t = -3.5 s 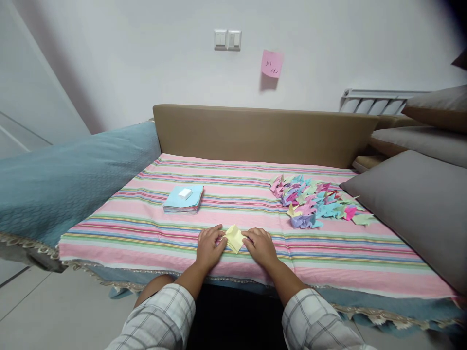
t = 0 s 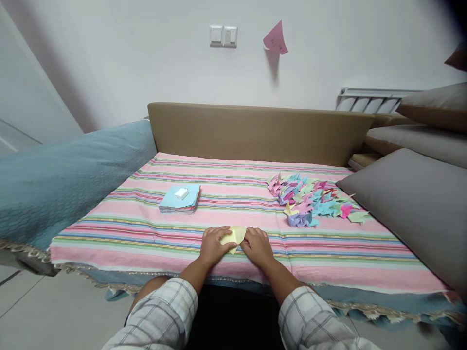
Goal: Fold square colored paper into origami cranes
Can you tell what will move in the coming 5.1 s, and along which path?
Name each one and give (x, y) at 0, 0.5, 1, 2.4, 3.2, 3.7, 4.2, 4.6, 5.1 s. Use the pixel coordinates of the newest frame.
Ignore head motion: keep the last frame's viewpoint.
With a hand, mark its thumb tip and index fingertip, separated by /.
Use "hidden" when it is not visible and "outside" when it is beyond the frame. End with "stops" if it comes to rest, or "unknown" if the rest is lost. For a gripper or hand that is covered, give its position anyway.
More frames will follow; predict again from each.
left hand: (235, 243)/(232, 234) (235, 242)/(232, 229) (236, 240)/(234, 233) (235, 239)/(231, 242) (232, 239)/(228, 243) (232, 239)/(228, 243) (225, 239)/(223, 242) (220, 239)/(220, 240) (230, 257)/(241, 247)
right hand: (243, 240)/(242, 239) (243, 238)/(242, 238) (250, 243)/(245, 225) (250, 242)/(246, 239) (245, 239)/(248, 240) (240, 252)/(233, 247) (239, 252)/(234, 246) (239, 252)/(235, 246) (242, 250)/(238, 246)

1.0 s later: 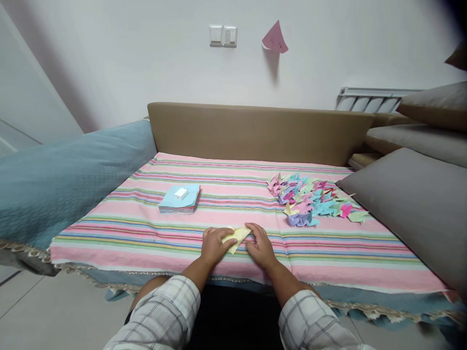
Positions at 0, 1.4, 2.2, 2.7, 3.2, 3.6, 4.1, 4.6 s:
left hand: (236, 240)/(234, 233) (235, 239)/(231, 242) (231, 239)/(228, 243) (232, 239)/(228, 243) (225, 239)/(223, 242) (220, 239)/(220, 240) (230, 257)/(241, 247) (236, 259)/(242, 246)
right hand: (250, 242)/(245, 225) (250, 242)/(246, 239) (245, 239)/(248, 240) (240, 252)/(233, 247) (239, 252)/(234, 246) (239, 252)/(235, 246) (242, 250)/(238, 245) (248, 241)/(249, 237)

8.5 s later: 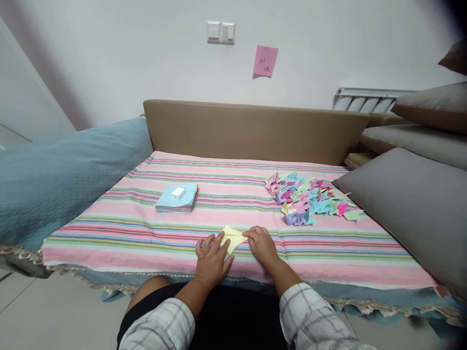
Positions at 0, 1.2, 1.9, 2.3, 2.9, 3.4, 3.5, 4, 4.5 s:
left hand: (232, 255)/(231, 241) (227, 238)/(235, 229) (229, 253)/(233, 243) (226, 251)/(227, 246) (224, 248)/(221, 244) (241, 266)/(239, 237) (241, 266)/(238, 237) (241, 266)/(239, 236) (239, 262)/(239, 236)
right hand: (250, 236)/(242, 234) (247, 236)/(246, 237) (249, 239)/(240, 236) (248, 243)/(238, 238) (244, 244)/(237, 238) (244, 244)/(237, 237) (243, 247)/(237, 238) (248, 245)/(248, 238) (229, 254)/(230, 233)

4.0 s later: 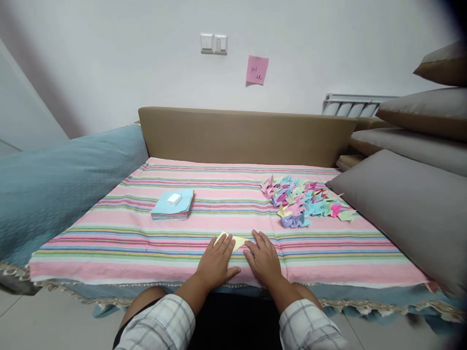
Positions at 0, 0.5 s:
right hand: (246, 250)/(245, 243) (227, 260)/(227, 238)

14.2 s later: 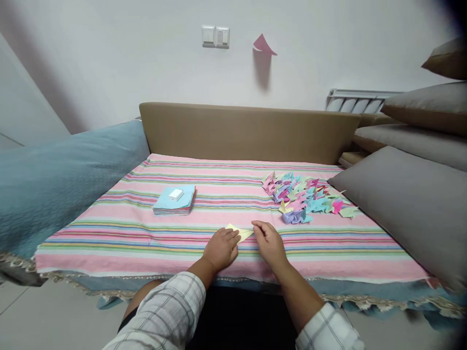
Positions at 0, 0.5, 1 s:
right hand: (255, 227)/(250, 224) (245, 252)/(246, 235) (239, 243)/(239, 227)

